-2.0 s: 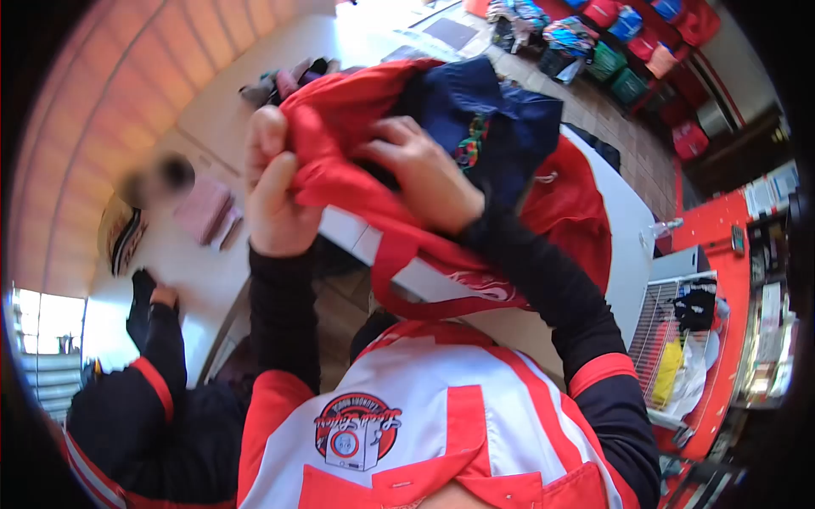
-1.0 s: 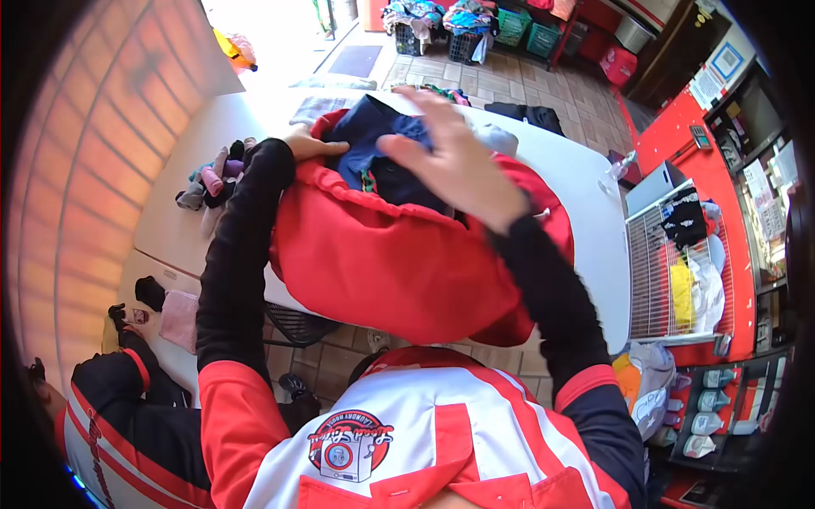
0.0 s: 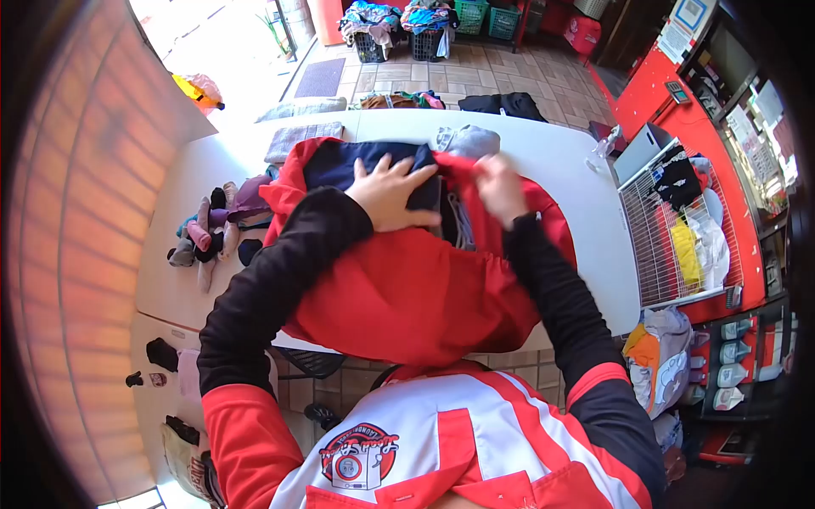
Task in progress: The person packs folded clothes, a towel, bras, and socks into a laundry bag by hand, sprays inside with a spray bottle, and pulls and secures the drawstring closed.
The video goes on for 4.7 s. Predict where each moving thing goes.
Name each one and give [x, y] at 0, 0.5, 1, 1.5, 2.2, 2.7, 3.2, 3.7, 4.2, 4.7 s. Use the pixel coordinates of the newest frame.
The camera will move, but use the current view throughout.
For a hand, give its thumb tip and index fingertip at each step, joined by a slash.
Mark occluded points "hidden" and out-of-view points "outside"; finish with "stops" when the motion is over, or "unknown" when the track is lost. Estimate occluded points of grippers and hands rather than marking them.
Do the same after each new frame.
red laundry bag: [414, 261] [484, 241] [483, 250] [530, 238] [513, 194] [526, 195] [543, 238] [543, 238] [541, 228] [601, 211]
folded clothes stack with navy shirt: [369, 172] [399, 166] [428, 162] [419, 165] stops
folded gray garment: [469, 141] [469, 141] [469, 141] [469, 141] [476, 151] [519, 169] [657, 150] [552, 233] [578, 218] [552, 220]
left hand: [431, 221]/[427, 166] [430, 198]/[416, 164] [460, 210]/[455, 161] [518, 337]/[528, 270] [557, 273]/[534, 239] [569, 267]/[553, 241] [611, 285]/[609, 244] [524, 235]/[491, 206] [544, 190]/[532, 141] [581, 237]/[560, 219]
right hand: [481, 172]/[479, 164] [620, 186]/[626, 143] [579, 251]/[577, 232] [594, 239]/[589, 215] [491, 148]/[485, 157] [528, 177]/[526, 176] [668, 168]/[655, 159] [604, 264]/[599, 258] [616, 189]/[611, 189] [664, 177]/[662, 172]

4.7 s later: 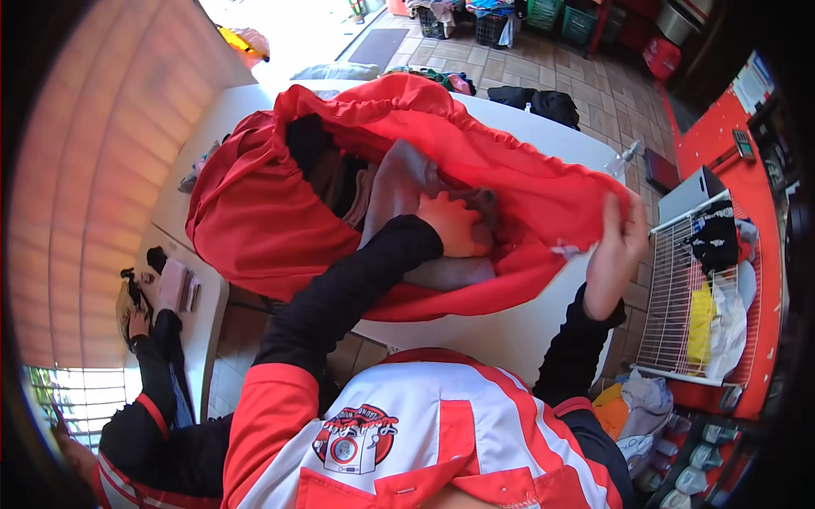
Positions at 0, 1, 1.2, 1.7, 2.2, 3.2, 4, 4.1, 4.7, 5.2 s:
red laundry bag: [388, 210] [308, 248] [324, 234] [387, 210] [336, 225] stops
folded gray garment: [414, 216] [386, 229] [413, 223] [420, 230] [402, 211] [410, 239] stops
clear spray bottle: [619, 164] [619, 164] [619, 164] [619, 164] [619, 164] [575, 95] [169, 104] [176, 114] [206, 167] [289, 124]
left hand: [482, 252]/[471, 224] [365, 387]/[368, 365] [404, 280]/[404, 257] [464, 270]/[463, 228] [469, 293]/[481, 247] [189, 256]/[176, 242] [192, 221]/[189, 214] [207, 215]/[204, 207] [231, 201]/[227, 189] [221, 162]/[218, 157]
right hand: [609, 196]/[612, 189] [429, 290]/[411, 250] [491, 193]/[509, 177] [560, 164]/[542, 147] [614, 150]/[648, 166] [618, 39]/[607, 44] [151, 68]/[171, 72] [158, 89]/[178, 95] [189, 151]/[201, 158] [266, 125]/[286, 128]

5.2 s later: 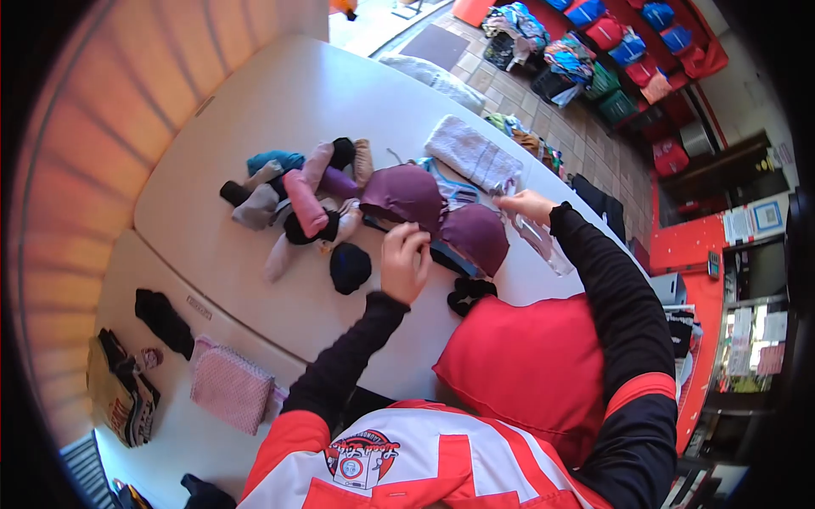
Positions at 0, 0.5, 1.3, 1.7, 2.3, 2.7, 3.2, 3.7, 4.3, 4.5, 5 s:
red laundry bag: [535, 369] [535, 369] [535, 369] [535, 369] [535, 369] [535, 369] [535, 369] [550, 363] [576, 385] [606, 408] [592, 379]
clear spray bottle: [535, 233] [521, 217] [572, 171] [702, 322] [626, 385] [628, 387] hidden hidden [651, 413] stops
folded white striped towel: [474, 155] [477, 158] [486, 126] [531, 83] [725, 328] [695, 437] [686, 429] [659, 411] [614, 379] [624, 371] [606, 388]
left hand: [425, 249]/[425, 237] [464, 144]/[442, 124] [467, 105]/[470, 113] [513, 25]/[514, 23] unknown
right hand: [495, 207]/[502, 215] [533, 164]/[522, 175] [600, 129]/[584, 137] [745, 308]/[735, 304] [644, 380]/[647, 385] [638, 389]/[649, 397] [674, 450]/[690, 421] [679, 441]/[679, 418] [639, 403]/[633, 388] [642, 406]/[637, 380] [627, 410]/[648, 384]

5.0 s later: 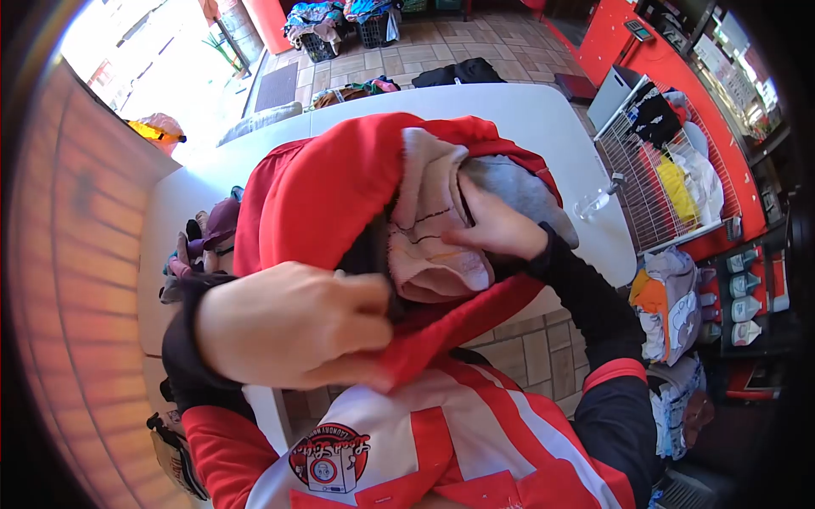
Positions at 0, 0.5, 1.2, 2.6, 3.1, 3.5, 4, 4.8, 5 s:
red laundry bag: [369, 229] [357, 223] [377, 250] [377, 250] [377, 250] [380, 244] [374, 237] [375, 236] [382, 239]
folded white striped towel: [430, 223] hidden hidden hidden hidden hidden hidden hidden [486, 222]
stack of bras, purple on top: [223, 219] [223, 219] [231, 223] [173, 151] [459, 205] [449, 221] [441, 230] [442, 265] [433, 263]
left hand: [382, 376]/[359, 346] [390, 232]/[387, 219] [206, 223]/[229, 229] [79, 133]/[111, 102] [411, 140]/[415, 125] [385, 119]/[385, 114] [364, 111]/[360, 107] [376, 301]/[366, 266] [383, 310]/[380, 287]
right hand: [451, 225]/[448, 170] [434, 243]/[406, 210] [151, 172]/[147, 139] [109, 88]/[103, 85] [460, 175]/[448, 172] [448, 198]/[460, 180] [407, 173]/[424, 133] [428, 278]/[406, 205] [451, 319]/[411, 265]

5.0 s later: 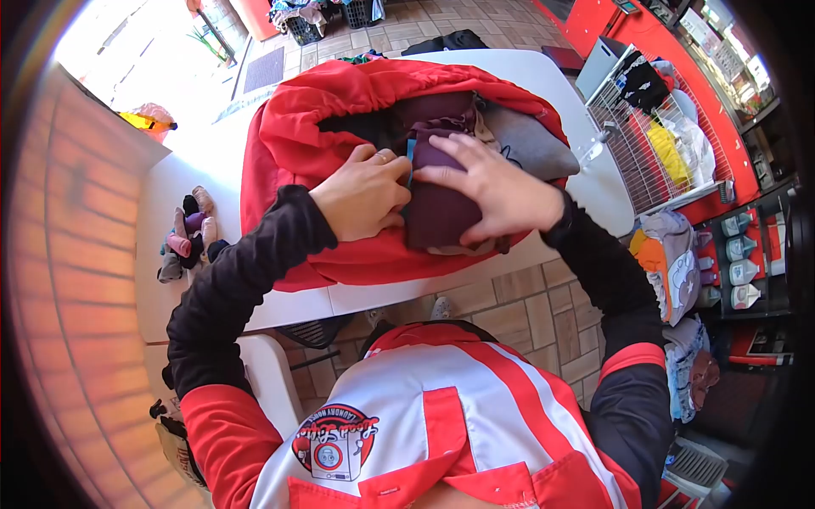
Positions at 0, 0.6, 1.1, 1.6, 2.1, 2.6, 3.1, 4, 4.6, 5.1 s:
red laundry bag: [388, 178] [397, 230] [423, 184] [427, 190] [447, 180] [442, 173] [499, 163] [407, 178] [319, 204] [319, 204]
folded gray garment: [528, 144] [528, 144] [528, 144] [528, 144] [528, 144] [544, 159] [540, 157] [526, 151] hidden hidden
stack of bras, purple on top: [446, 178] [444, 200] [519, 184] [508, 174] [462, 149] [476, 170] stops
left hand: [399, 224]/[395, 201] [391, 435]/[367, 414] [354, 322]/[347, 300] [392, 464]/[395, 440] [492, 420]/[493, 406] [570, 162]/[573, 145] [558, 159]/[555, 140] [393, 145]/[390, 119] [201, 266]/[195, 266] [226, 257]/[217, 252]
right hand: [468, 230]/[427, 171] [454, 215]/[415, 164] [573, 237]/[575, 236] [544, 200]/[529, 155] [481, 235]/[481, 223] [614, 123]/[597, 118] [625, 106]/[606, 107] [601, 92]/[597, 78] [146, 247]/[116, 239] [179, 252]/[164, 236]

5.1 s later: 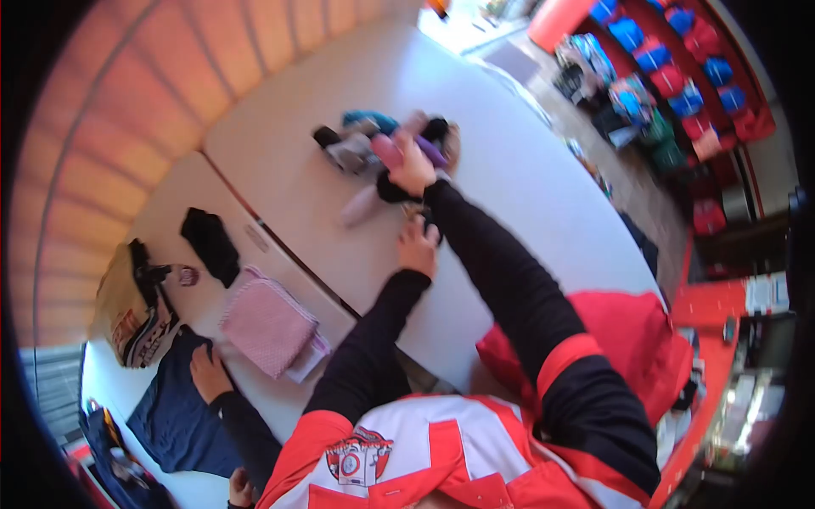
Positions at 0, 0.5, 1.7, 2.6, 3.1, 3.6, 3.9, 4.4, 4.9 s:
red laundry bag: [605, 350] [605, 350] [605, 350] [605, 350] [588, 378] [601, 378] [626, 386] stops
dark sock ball: [420, 223] [433, 257] [473, 198] [668, 418] [666, 432] [666, 432] [666, 432] [651, 438] [686, 418]
bunch of pink and black rolled socks: [390, 155] [503, 288] [561, 191] [681, 448] [677, 448] [681, 452] [685, 420] [697, 443] [697, 443]
left hand: [429, 241]/[428, 226] [429, 265]/[412, 236] [504, 222]/[473, 174] [649, 421]/[660, 420] [679, 390]/[685, 380] [697, 377]/[699, 374] [718, 389]/[719, 385] [718, 386]/[719, 382] [715, 392]/[716, 389]
right hand: [394, 170]/[400, 132] [511, 295]/[506, 278] [535, 199]/[527, 166] [677, 444]/[674, 428] [670, 443]/[671, 427] [672, 446]/[677, 427] [674, 412]/[685, 396] [647, 449]/[667, 428] [678, 430]/[697, 423]

